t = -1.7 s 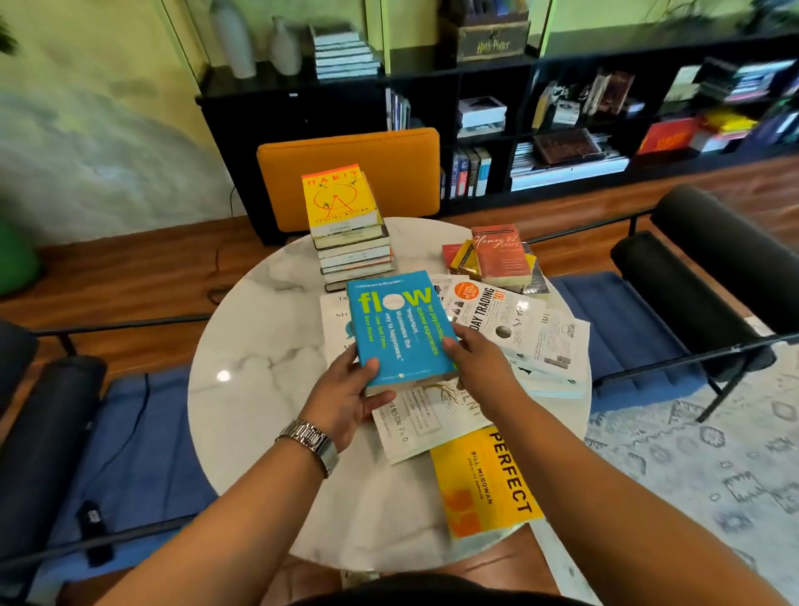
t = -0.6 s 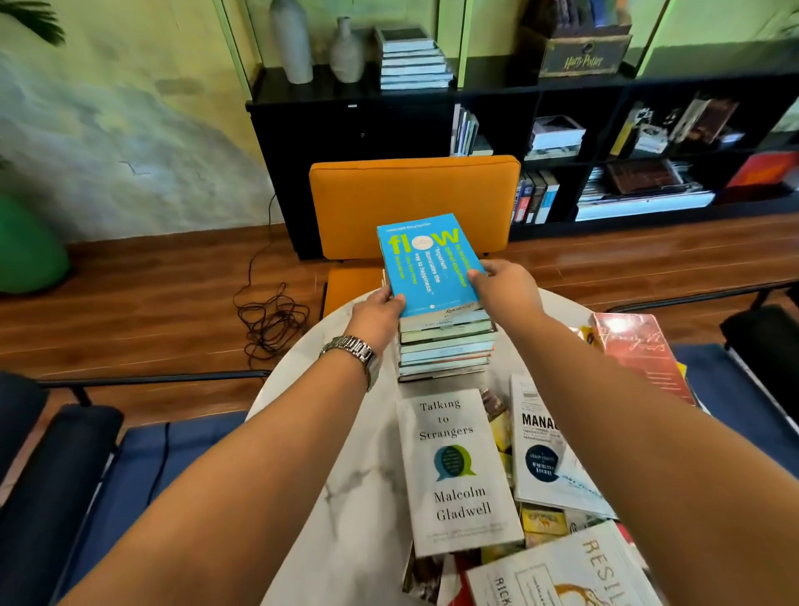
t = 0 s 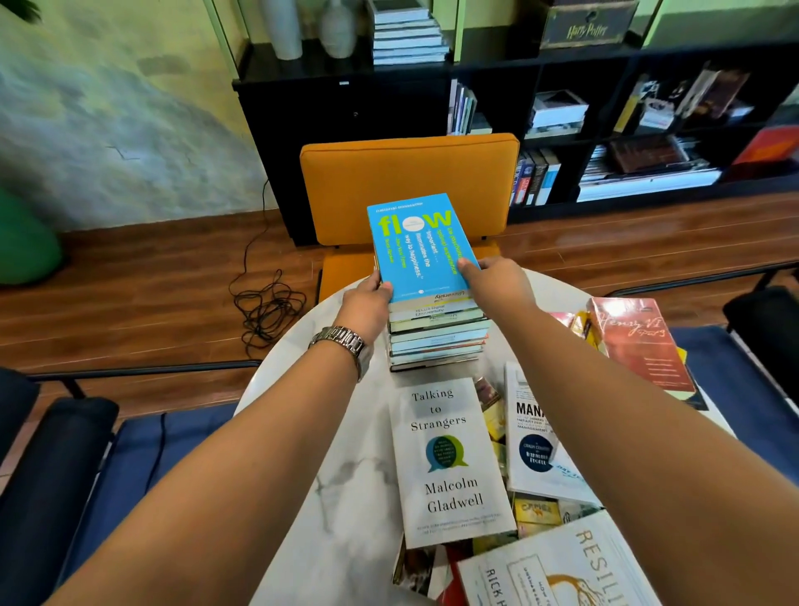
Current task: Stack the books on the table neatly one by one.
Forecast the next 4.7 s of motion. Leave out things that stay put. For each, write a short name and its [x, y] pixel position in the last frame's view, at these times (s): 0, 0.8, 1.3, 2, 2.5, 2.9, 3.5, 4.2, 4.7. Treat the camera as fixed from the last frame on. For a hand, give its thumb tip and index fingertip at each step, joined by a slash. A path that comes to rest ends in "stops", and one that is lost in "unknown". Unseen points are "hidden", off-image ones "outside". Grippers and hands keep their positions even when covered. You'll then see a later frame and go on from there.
blue Flow book: [422, 250] [436, 296] [436, 296] [436, 296] [436, 296] [436, 296] [436, 296] hidden hidden
white Talking to Strangers book: [447, 456] [450, 465] [472, 461] [470, 292] [418, 226] [418, 226] [420, 231] [445, 279] [445, 279]
white Resilient book: [562, 578] [562, 578] [562, 578] [562, 578] [562, 578] [562, 578] [562, 578] [562, 578] [564, 596]
left hand: [387, 281]/[390, 267] [412, 456]/[410, 473] [450, 454]/[434, 443] [419, 318]/[426, 287] [393, 244]/[399, 242] [385, 252]/[389, 255] [392, 252]/[388, 260] [458, 426]/[459, 440] outside/[511, 539]
right hand: [459, 256]/[462, 273] [481, 458]/[488, 460] [499, 450]/[501, 441] [518, 295]/[507, 286] [459, 228]/[457, 241] [461, 235]/[458, 244] [482, 229]/[472, 255] [572, 433]/[559, 431] outside

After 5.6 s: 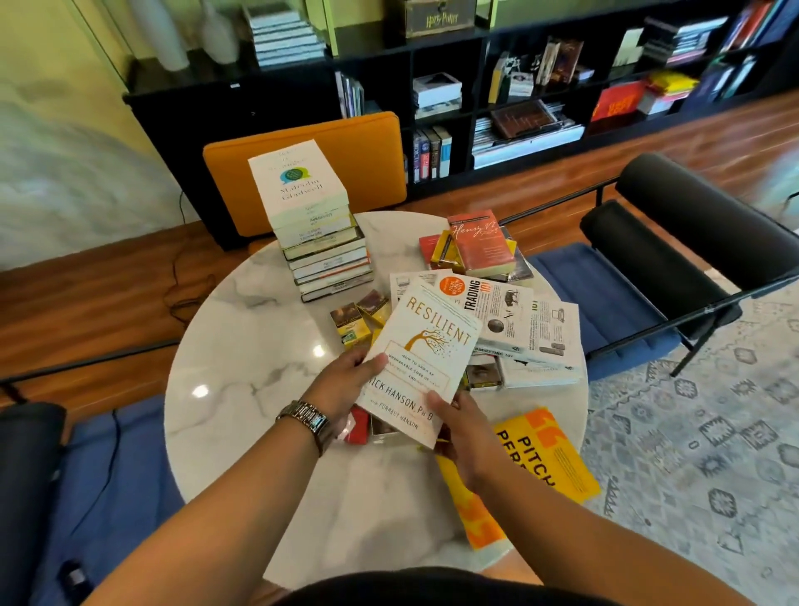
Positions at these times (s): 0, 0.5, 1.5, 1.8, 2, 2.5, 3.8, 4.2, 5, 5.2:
white Resilient book: [418, 359] [334, 226] [288, 167] [288, 167] [280, 164] stops
yellow Pitch Perfect book: [522, 475] [522, 475] [522, 475] [522, 475] [522, 475] [522, 475] [538, 491] [521, 419] [335, 202] [302, 161]
left hand: [389, 359]/[389, 360] [301, 266]/[304, 251] [258, 185]/[263, 196] [252, 187]/[259, 202] [244, 191]/[264, 212] [356, 297]/[356, 299] [539, 507]/[506, 428] [504, 409]/[497, 408] [313, 250]/[315, 228] [269, 193]/[274, 183]
right hand: [424, 397]/[427, 389] [363, 251]/[359, 238] [314, 162]/[327, 183] [319, 158]/[330, 183] [342, 158]/[343, 187] [415, 274]/[417, 281] [596, 482]/[585, 475] [579, 376]/[562, 379] [369, 220]/[364, 208] [337, 180]/[327, 174]

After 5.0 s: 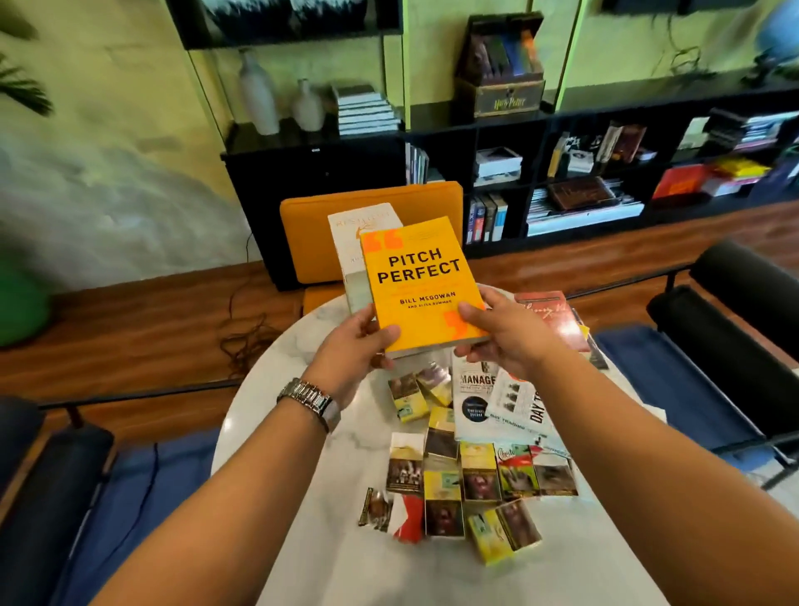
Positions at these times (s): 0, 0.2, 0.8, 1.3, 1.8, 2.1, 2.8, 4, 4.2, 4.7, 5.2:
yellow Pitch Perfect book: [421, 284] [390, 236] [369, 218] [370, 218] [372, 218] [387, 227] [387, 227] [387, 227] [387, 227] [387, 227] hidden
white Day Trading 101 book: [524, 402] [524, 402] [524, 402] [524, 402] [524, 402] [524, 402] [549, 402] [470, 287] [427, 256] [377, 205] [373, 220]
left hand: [396, 332]/[398, 307] [360, 270]/[366, 261] [344, 240]/[341, 248] [341, 242]/[339, 252] [338, 234]/[341, 259] [386, 289]/[372, 316] [551, 437]/[552, 453] [461, 334]/[453, 322] [409, 289]/[405, 281] [338, 219]/[355, 233] [343, 235]/[357, 250]
right hand: [457, 307]/[451, 293] [426, 263]/[416, 255] [396, 230]/[404, 243] [402, 229]/[399, 242] [415, 228]/[416, 252] [475, 274]/[465, 298] [590, 419]/[593, 382] [535, 324]/[520, 308] [487, 274]/[469, 272] [417, 210]/[412, 220] [409, 229]/[404, 234]

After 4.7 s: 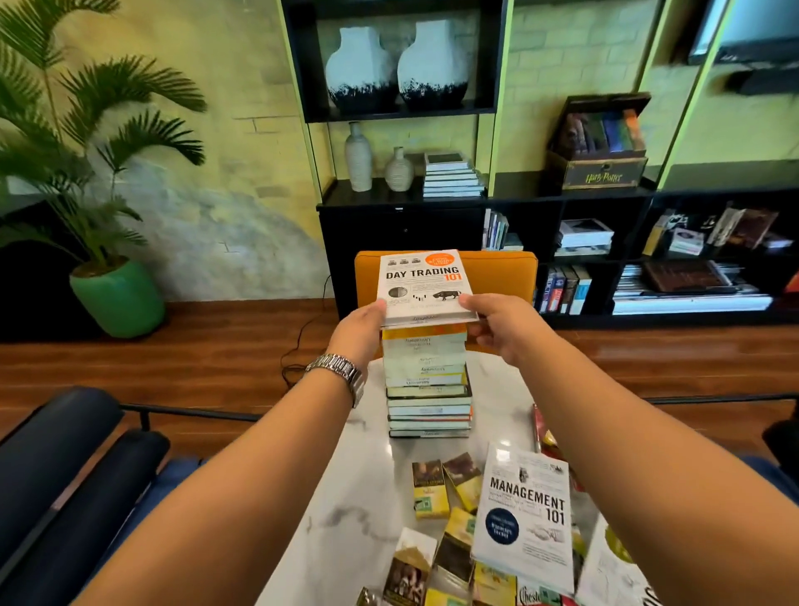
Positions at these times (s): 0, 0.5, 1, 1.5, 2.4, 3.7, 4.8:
white Day Trading 101 book: [424, 286] [420, 293] [422, 294] [426, 315] stops
white Budgeting 101 book: [618, 568] [618, 568] [618, 568] [618, 568] outside [508, 373] [417, 281]
left hand: [379, 300]/[392, 317] [386, 311]/[397, 328] [383, 313]/[393, 328] [463, 433]/[467, 447] outside [488, 406]/[482, 370] [381, 265]/[394, 278]
right hand: [460, 300]/[456, 308] [455, 314]/[450, 317] [461, 304]/[454, 317] [523, 420]/[519, 423] outside [541, 397]/[570, 350] [437, 291]/[457, 266]

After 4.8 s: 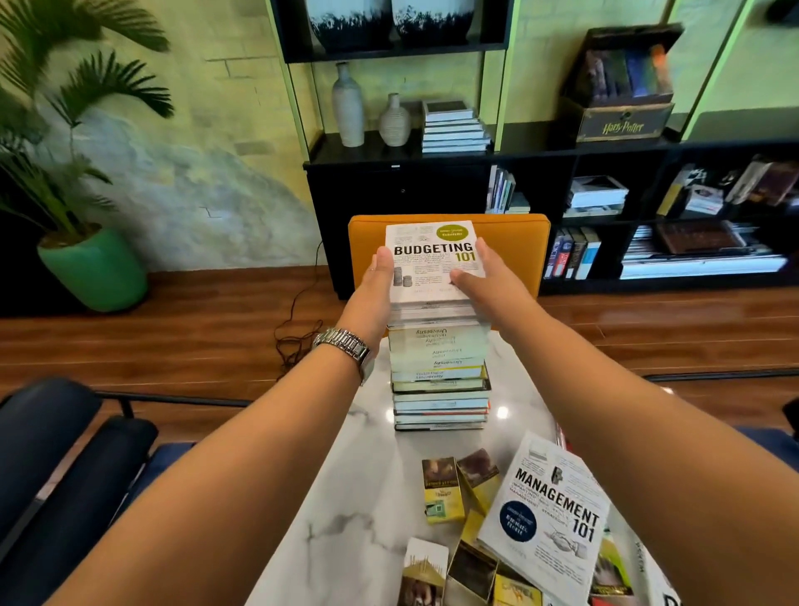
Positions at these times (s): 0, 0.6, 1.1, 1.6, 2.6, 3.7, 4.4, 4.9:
white Budgeting 101 book: [432, 262] [443, 269] [454, 299] [454, 299] [454, 299] [454, 299] [454, 299] hidden
white Management 101 book: [547, 516] [547, 516] [547, 516] [551, 515] [573, 383] [433, 252] stops
left hand: [386, 242]/[400, 256] [387, 248]/[393, 265] [415, 399]/[429, 411] [550, 551]/[513, 524] [512, 447]/[513, 412] [387, 292]/[385, 273] [389, 309]/[382, 279] [412, 385]/[395, 357]
right hand: [455, 272]/[477, 239] [460, 273]/[481, 250] [561, 436]/[558, 425] [576, 587]/[580, 560] [643, 480]/[618, 450] [486, 285]/[491, 259] [484, 299]/[491, 273] [514, 413]/[521, 385]

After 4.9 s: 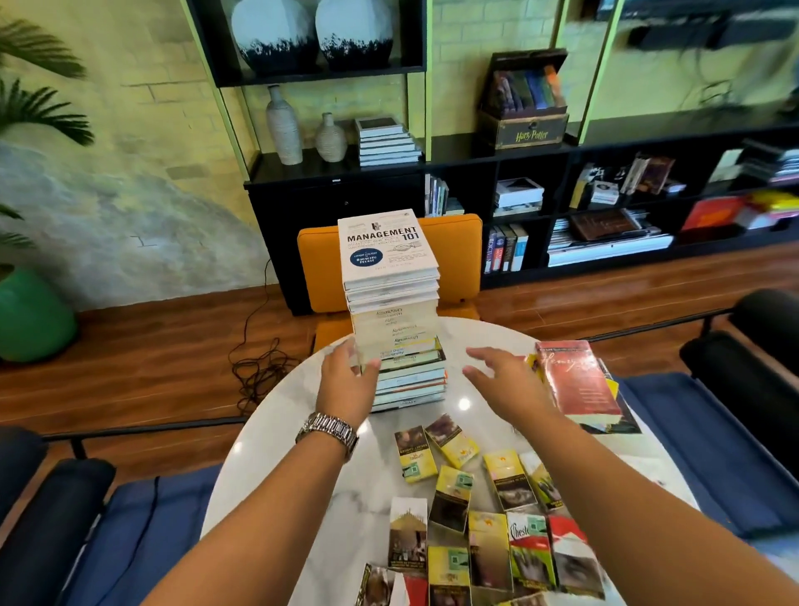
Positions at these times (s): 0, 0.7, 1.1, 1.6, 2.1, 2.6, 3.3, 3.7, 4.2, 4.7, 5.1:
white Psych 101 book: [649, 472] [649, 472] [698, 540] [710, 540] [708, 539] [676, 518] [490, 313] [405, 251] [386, 227] stops
left hand: [380, 356]/[362, 337] [601, 532]/[586, 522] [651, 545]/[615, 522] [650, 529]/[621, 530] [671, 524]/[604, 518] [621, 521]/[610, 525] [456, 378]/[444, 333] [361, 282]/[365, 279] [345, 240]/[353, 250] [347, 247]/[344, 249] [357, 334]/[376, 346]
right hand: [466, 366]/[469, 346] [653, 544]/[648, 525] [687, 595]/[671, 543] [700, 572]/[688, 529] [711, 571]/[706, 544] [689, 522]/[681, 513] [526, 321]/[508, 320] [435, 244]/[443, 270] [410, 220]/[430, 245] [413, 227]/[431, 256] [485, 304]/[480, 324]

